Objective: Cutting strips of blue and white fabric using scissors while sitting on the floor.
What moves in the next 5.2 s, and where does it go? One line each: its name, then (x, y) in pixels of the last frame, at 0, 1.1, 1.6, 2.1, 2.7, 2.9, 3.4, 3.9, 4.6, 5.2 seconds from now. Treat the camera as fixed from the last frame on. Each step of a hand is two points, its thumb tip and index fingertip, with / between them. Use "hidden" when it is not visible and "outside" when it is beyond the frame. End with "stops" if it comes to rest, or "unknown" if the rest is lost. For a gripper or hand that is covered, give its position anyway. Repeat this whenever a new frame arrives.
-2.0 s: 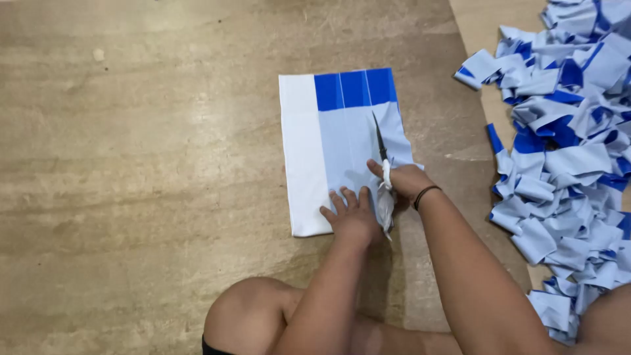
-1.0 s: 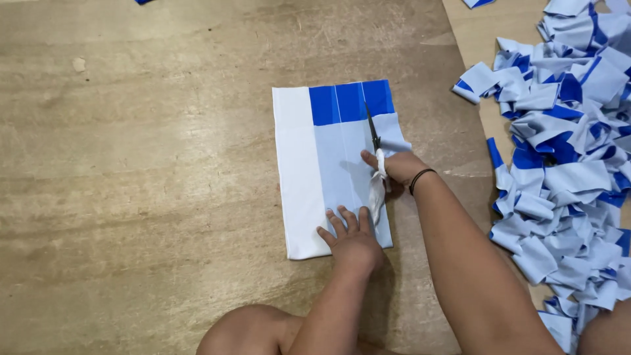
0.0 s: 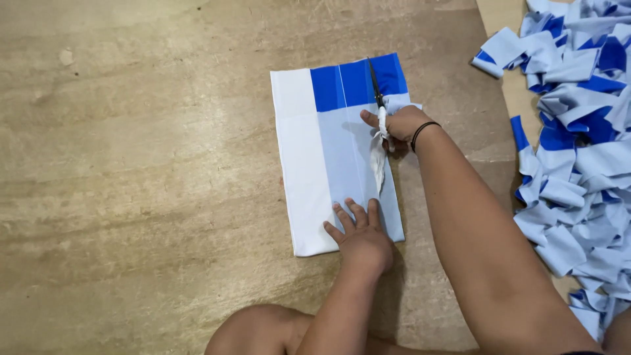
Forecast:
white-handled scissors: (381, 106) (513, 174) (498, 185) (441, 235) (470, 238) (482, 251) (494, 260) (494, 260) (494, 260) (481, 261)
folded fabric with white panel: (336, 158) (333, 164) (331, 163) (321, 164) (328, 173) (330, 178) (333, 171) (340, 171) (343, 174) (337, 181)
blue fabric strip: (396, 97) (530, 160) (512, 150) stops
left hand: (379, 243)/(368, 198) (390, 250)/(365, 202) (385, 246)/(354, 197) (376, 244)/(349, 197) (341, 246)/(312, 222) (330, 249)/(299, 226) (312, 249)/(283, 223) (302, 245)/(285, 229) (311, 252)/(282, 232) (353, 250)/(346, 222)
right hand: (359, 111)/(384, 131) (471, 173)/(493, 191) (460, 189)/(477, 202) (406, 234)/(431, 240) (469, 243)/(474, 235) (472, 254)/(482, 242) (392, 242)/(402, 246) (405, 243)/(414, 248) (404, 240)/(415, 248) (469, 245)/(491, 232)

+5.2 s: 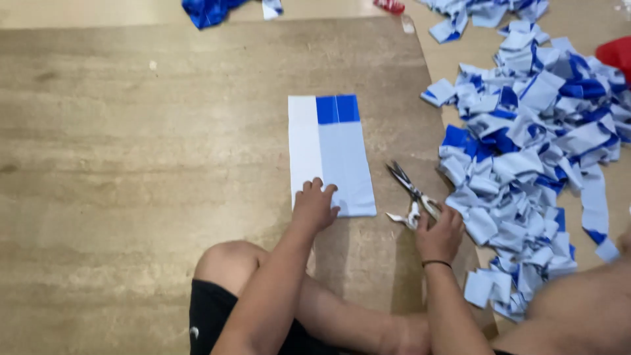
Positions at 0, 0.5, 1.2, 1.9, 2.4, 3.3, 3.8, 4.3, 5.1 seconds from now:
white-handled scissors: (416, 195) (414, 199) (385, 249) (356, 244) (357, 239) (351, 213) (347, 203) (341, 180) (340, 163)
left hand: (336, 209)/(333, 187) (340, 214)/(336, 190) (339, 214)/(332, 190) (344, 215)/(335, 186) (346, 219)/(336, 185) (349, 224)/(336, 189) (348, 223)/(338, 189) (346, 221)/(341, 191) (343, 211)/(339, 186)
right hand: (423, 213)/(440, 204) (416, 222)/(425, 210) (381, 271)/(385, 279) (352, 262)/(363, 280) (349, 258)/(363, 276) (344, 231)/(361, 250) (343, 225)/(359, 241) (339, 203)/(358, 221) (339, 185)/(357, 200)

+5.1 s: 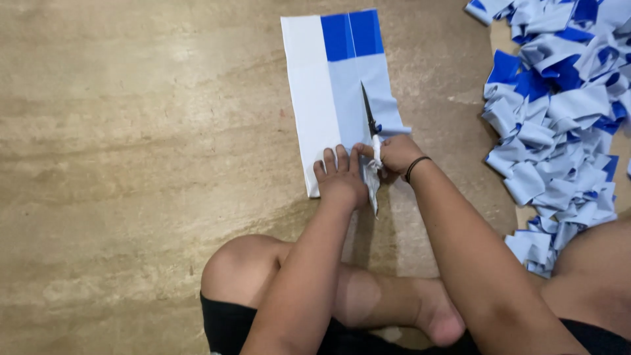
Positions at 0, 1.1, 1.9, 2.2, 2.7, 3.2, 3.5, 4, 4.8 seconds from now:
white-handled scissors: (375, 133) (364, 104) (355, 71) (354, 59) (359, 54) (482, 92) (463, 147) (455, 175) (452, 173)
folded fabric with white panel: (340, 104) (331, 113) (327, 110) (327, 108) (326, 111) (326, 113) (327, 113) (329, 114) (332, 118)
blue fabric strip: (380, 84) (380, 84) (380, 84) (380, 84) (373, 53) (503, 89) (481, 106) stops
left hand: (361, 176)/(352, 144) (366, 189)/(353, 153) (369, 191)/(352, 150) (369, 189)/(352, 151) (374, 191)/(352, 150) (371, 192)/(348, 151) (372, 193)/(349, 149) (369, 187)/(355, 148) (349, 169)/(333, 140)
right hand: (357, 147)/(379, 163) (345, 113)/(363, 131) (334, 81)/(359, 104) (334, 69)/(358, 91) (338, 61)/(358, 78) (461, 94)/(466, 112) (439, 162)/(464, 172) (446, 201)/(460, 194) (372, 197)/(377, 211)

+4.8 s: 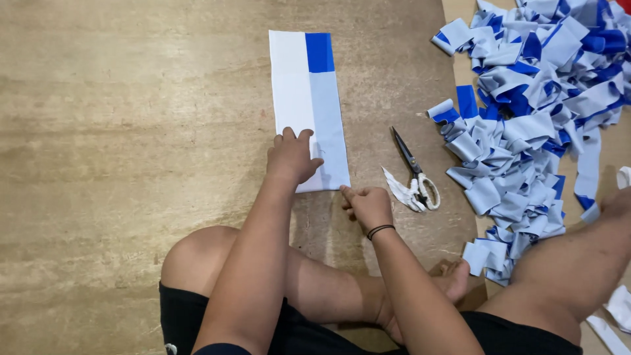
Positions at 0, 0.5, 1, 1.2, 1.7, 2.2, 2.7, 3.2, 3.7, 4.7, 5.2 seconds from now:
white-handled scissors: (417, 173) (417, 173) (417, 173) (417, 173) (417, 173) (417, 173) (417, 173) (417, 173) (417, 173) (421, 175) (422, 193)
folded fabric with white panel: (309, 111) (310, 112) (311, 115) (313, 117) (310, 117) (312, 115) (308, 117) (310, 115) (315, 123) (318, 118) (320, 122)
left hand: (322, 161)/(309, 133) (317, 184)/(321, 137) (323, 192)/(325, 143) (335, 199)/(326, 141) (336, 202)/(325, 139) (331, 201)/(321, 138) (336, 205)/(317, 141) (339, 201)/(321, 140) (343, 206)/(320, 141) (341, 201)/(331, 146) (343, 202)/(331, 146)
right hand: (342, 189)/(346, 203) (356, 182)/(358, 191) (371, 176)/(378, 191) (355, 186)/(368, 185) (354, 186)/(363, 174) (331, 188)/(336, 155) (320, 149)/(325, 120) (315, 160)/(326, 115) (338, 210)/(357, 162) (421, 199)/(428, 189) (426, 216)/(427, 217)

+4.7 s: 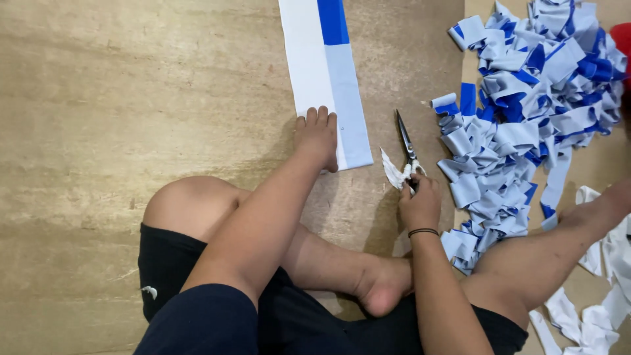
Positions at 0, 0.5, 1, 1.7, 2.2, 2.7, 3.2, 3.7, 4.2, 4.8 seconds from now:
white-handled scissors: (412, 161) (409, 179) (377, 221) (367, 212) (370, 212) (369, 209) (367, 197) (362, 176) (362, 169) (360, 137)
left hand: (330, 171)/(331, 113) (332, 173)/(331, 113) (332, 174)/(333, 115) (346, 176)/(333, 109) (346, 175)/(334, 108) (348, 177)/(335, 110) (348, 176)/(336, 110) (348, 177)/(336, 111) (349, 180)/(339, 116) (345, 156)/(342, 105)
right hand: (407, 185)/(416, 176) (408, 202)/(407, 203) (376, 248)/(370, 239) (359, 230)/(360, 234) (363, 232)/(364, 234) (357, 229)/(364, 233) (354, 213)/(360, 222) (345, 196)/(356, 208) (347, 184)/(357, 193) (343, 155)/(357, 169)

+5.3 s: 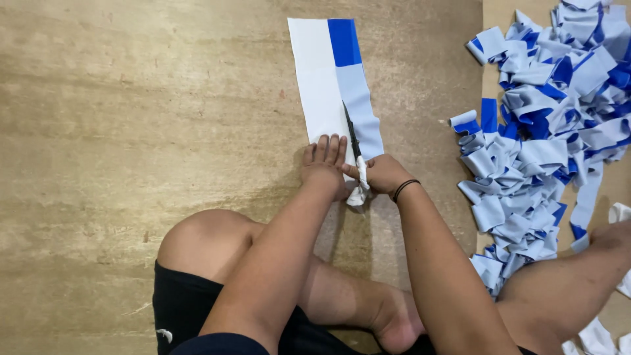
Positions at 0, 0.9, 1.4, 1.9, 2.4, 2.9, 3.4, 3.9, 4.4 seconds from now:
white-handled scissors: (358, 154) (351, 117) (347, 108) (343, 74) (340, 70) (334, 66) (373, 139) (393, 177) hidden
blue fabric strip: (357, 94) (357, 94) (357, 94) (357, 94) (357, 94) (350, 39) (351, 46) (351, 46) (343, 42)
left hand: (347, 187)/(342, 134) (353, 192)/(343, 145) (356, 197)/(342, 150) (352, 196)/(342, 143) (352, 200)/(342, 139) (350, 201)/(343, 140) (350, 174)/(350, 160) (346, 181)/(339, 123) (353, 131)/(345, 101)
right hand: (342, 167)/(363, 180) (333, 135)/(354, 153) (327, 121)/(343, 133) (325, 87)/(342, 103) (322, 85)/(341, 101) (312, 88)/(340, 102) (371, 163)/(380, 157) (396, 202)/(406, 193) (351, 95)/(351, 96)

